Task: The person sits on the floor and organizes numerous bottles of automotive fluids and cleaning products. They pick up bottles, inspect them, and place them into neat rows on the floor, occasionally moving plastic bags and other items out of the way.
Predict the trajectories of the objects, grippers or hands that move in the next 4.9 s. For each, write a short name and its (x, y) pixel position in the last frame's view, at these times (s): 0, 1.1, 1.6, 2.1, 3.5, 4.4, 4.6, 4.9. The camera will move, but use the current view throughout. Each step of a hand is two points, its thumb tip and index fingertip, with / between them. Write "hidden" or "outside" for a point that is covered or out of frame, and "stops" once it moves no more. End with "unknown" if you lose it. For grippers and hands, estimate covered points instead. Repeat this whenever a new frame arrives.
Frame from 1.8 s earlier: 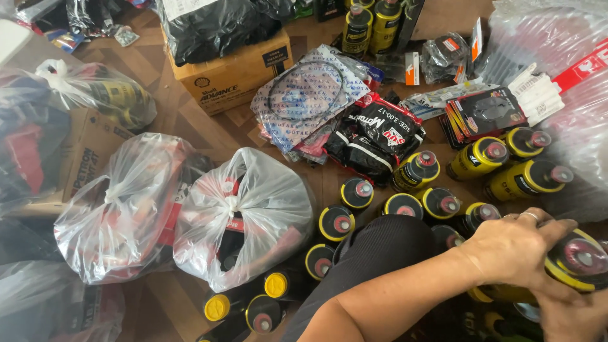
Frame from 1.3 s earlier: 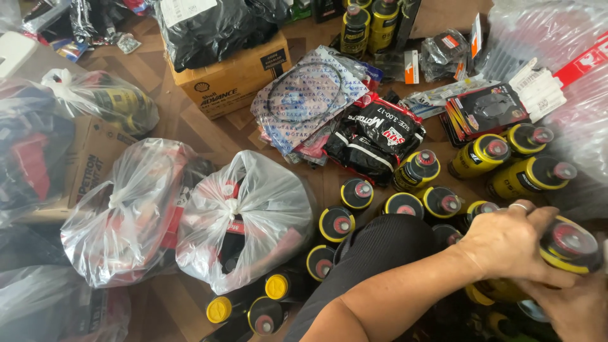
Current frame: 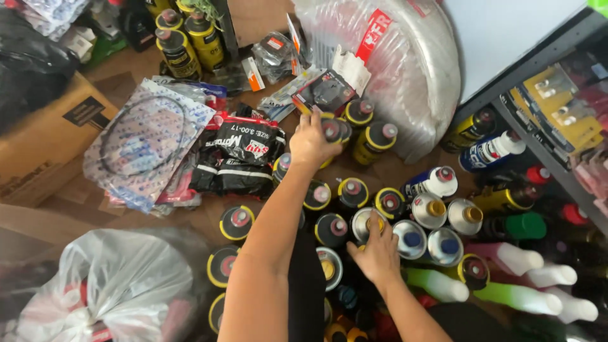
yellow spray can with black top: (333, 131) (336, 133) (351, 144) (413, 219) (504, 236) (444, 231) (440, 226) (427, 199)
left hand: (337, 147)/(318, 113) (349, 144)/(343, 118) (356, 157)/(361, 134) (425, 231)/(427, 190) (454, 239)/(464, 217) (446, 276)/(464, 195) (445, 265)/(455, 183) (442, 229)/(432, 164)
right hand: (351, 246)/(375, 211) (353, 242)/(374, 208) (345, 240)/(368, 208) (378, 237)/(422, 201) (495, 250)/(508, 218) (414, 251)/(473, 215) (414, 243)/(471, 207) (399, 236)/(448, 199)

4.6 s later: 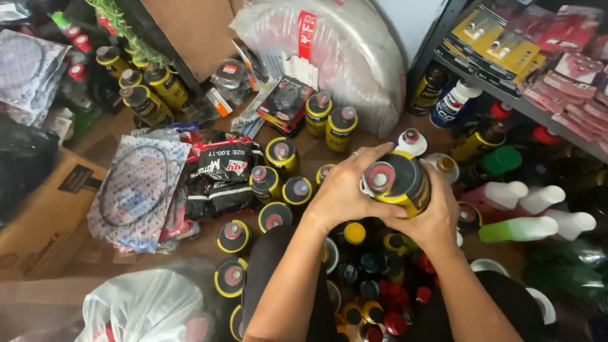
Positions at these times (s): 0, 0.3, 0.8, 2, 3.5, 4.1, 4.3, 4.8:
yellow spray can with black top: (397, 185) (385, 166) (326, 133) (318, 163) (315, 168) stops
left hand: (403, 216)/(392, 144) (398, 187)/(375, 134) (339, 147)/(318, 116) (314, 161)/(317, 153) (351, 168)/(349, 134) (339, 139)/(339, 134) (329, 135)/(327, 137) (326, 122)/(328, 106)
right hand: (384, 208)/(419, 161) (371, 206)/(405, 161) (348, 234)/(370, 213) (372, 211)/(391, 194) (365, 208)/(385, 199) stops

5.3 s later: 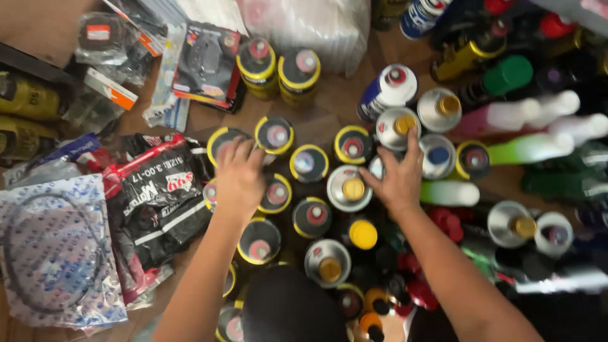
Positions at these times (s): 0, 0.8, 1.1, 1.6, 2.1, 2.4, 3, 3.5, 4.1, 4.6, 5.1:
yellow spray can with black top: (226, 144) (226, 144) (226, 144) (226, 144) (226, 144) (226, 144) (226, 144) (237, 137) (245, 105) stops
yellow spray can with black top: (275, 136) (275, 136) (275, 136) (275, 136) (275, 136) (275, 136) (275, 136) (275, 136) (272, 144) (285, 123) (302, 111)
yellow spray can with black top: (213, 194) (213, 194) (213, 194) (213, 194) (213, 194) (213, 194) (236, 201) (237, 197) (236, 194) (237, 162) (235, 138)
left hand: (253, 164)/(264, 141) (251, 183)/(253, 168) (245, 206)/(248, 187) (232, 271)/(235, 253) (245, 253)/(233, 271) (248, 231)/(226, 230) (253, 219)/(220, 208) (254, 216)/(221, 204) (252, 212)/(221, 201) (253, 173)/(221, 166) (286, 211)/(259, 175)
right hand: (356, 170)/(379, 150) (371, 180)/(373, 148) (376, 177)/(374, 152) (372, 177)/(366, 155) (377, 170)/(364, 152) (384, 171)/(369, 149) (282, 167)/(254, 145) (253, 154)/(224, 124) (267, 157)/(254, 97) (288, 139)/(274, 105) (321, 188)/(305, 140)

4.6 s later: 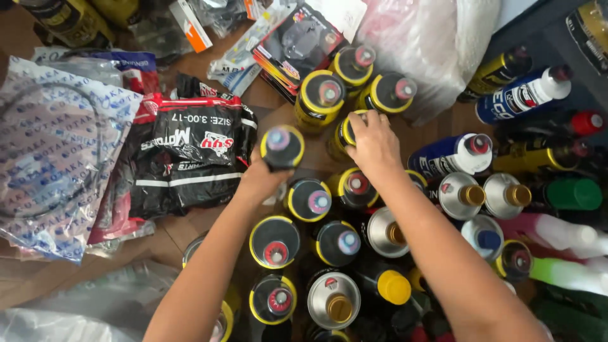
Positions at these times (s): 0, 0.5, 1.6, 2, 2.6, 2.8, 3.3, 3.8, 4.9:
yellow spray can with black top: (350, 135) (369, 132) stops
yellow spray can with black top: (282, 149) (295, 125) stops
yellow spray can with black top: (309, 199) (321, 195) (329, 155) stops
yellow spray can with black top: (355, 187) (365, 183) (481, 162) (421, 140) (403, 141) stops
yellow spray can with black top: (414, 181) (414, 181) (414, 181) (414, 181) (414, 181) (414, 181) (414, 181) (398, 190) (388, 164)
yellow spray can with black top: (195, 252) (195, 252) (195, 252) (195, 252) (219, 260) (219, 259) (274, 178) (280, 158) (268, 161)
yellow spray can with black top: (275, 242) (275, 242) (275, 242) (275, 242) (275, 242) (275, 242) (275, 242) (275, 242) (293, 237)
left hand: (291, 168)/(258, 146) (319, 222)/(306, 172) (302, 185)/(297, 150) (282, 208)/(278, 201) (235, 287)/(226, 235) (229, 273)/(219, 234) (279, 194)/(272, 153) (288, 178)/(276, 131) (287, 266)/(294, 209)
right hand: (345, 151)/(351, 112) (361, 214)/(366, 160) (469, 186)/(529, 139) (415, 152)/(439, 125) (384, 201)/(396, 169) (396, 206)/(392, 175) (434, 225)/(400, 183) (427, 210)/(402, 172) (382, 194)/(388, 146)

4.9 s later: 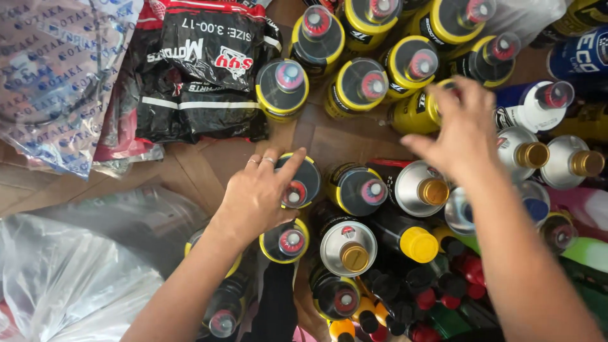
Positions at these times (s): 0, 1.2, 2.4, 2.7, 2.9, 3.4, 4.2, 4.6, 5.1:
yellow spray can with black top: (423, 109) (443, 107) stops
yellow spray can with black top: (296, 181) (326, 125) (318, 118) stops
yellow spray can with black top: (358, 190) (384, 123) stops
yellow spray can with black top: (284, 239) (284, 239) (290, 218) (274, 142) (264, 127) (261, 129) (247, 119) stops
yellow spray can with black top: (214, 255) (214, 255) (214, 255) (214, 255) (214, 255) (214, 255) (263, 211) (356, 161) (358, 160)
yellow spray can with black top: (224, 309) (224, 309) (224, 309) (224, 309) (224, 309) (224, 309) (224, 309) (212, 315) (196, 322)
dark can with silver top and gold cap: (418, 188) (418, 188) (418, 188) (418, 188) (418, 188) (418, 188) (411, 173) (425, 179) (427, 175)
left hand: (286, 210)/(302, 149) (316, 159)/(325, 97) (282, 240)/(286, 199) (266, 168)/(254, 122) (262, 149)/(248, 105) (254, 162)/(232, 104) (258, 239)/(271, 188) (380, 175)/(395, 165) (329, 189)/(324, 183)
right hand: (406, 146)/(428, 88) (388, 152)/(400, 94) (388, 162)/(397, 125) (387, 163)/(397, 127) (389, 166)/(397, 130) (400, 170)/(411, 136) (400, 203)/(438, 143) (402, 210)/(432, 156) (410, 201)/(445, 159)

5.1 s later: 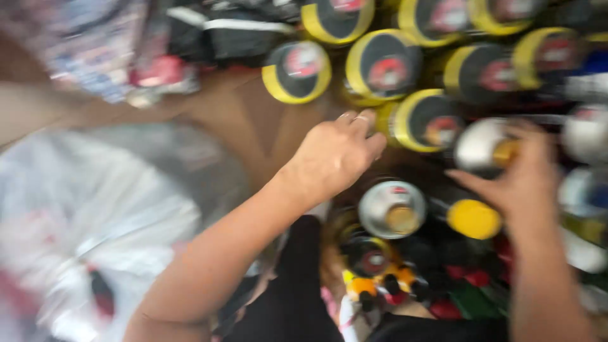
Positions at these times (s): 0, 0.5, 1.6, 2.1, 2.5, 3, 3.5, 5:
yellow spray can with black top: (201, 288) (171, 305) (266, 187) (277, 143) (266, 146) (264, 148) (280, 149) (338, 107)
yellow spray can with black top: hidden hidden outside outside outside outside outside (459, 116)
left hand: (375, 151)/(370, 144) (181, 251)/(150, 235) (221, 208)/(222, 205) (187, 307)/(186, 302) outside (211, 340)/(185, 327) outside (500, 72)/(550, 38)
right hand: (459, 174)/(512, 129) (341, 252)/(341, 232) (288, 202)/(256, 163) (321, 155)/(284, 122) (310, 152)/(280, 115) (298, 158)/(273, 119) (310, 156)/(285, 119) (347, 248)/(364, 213)

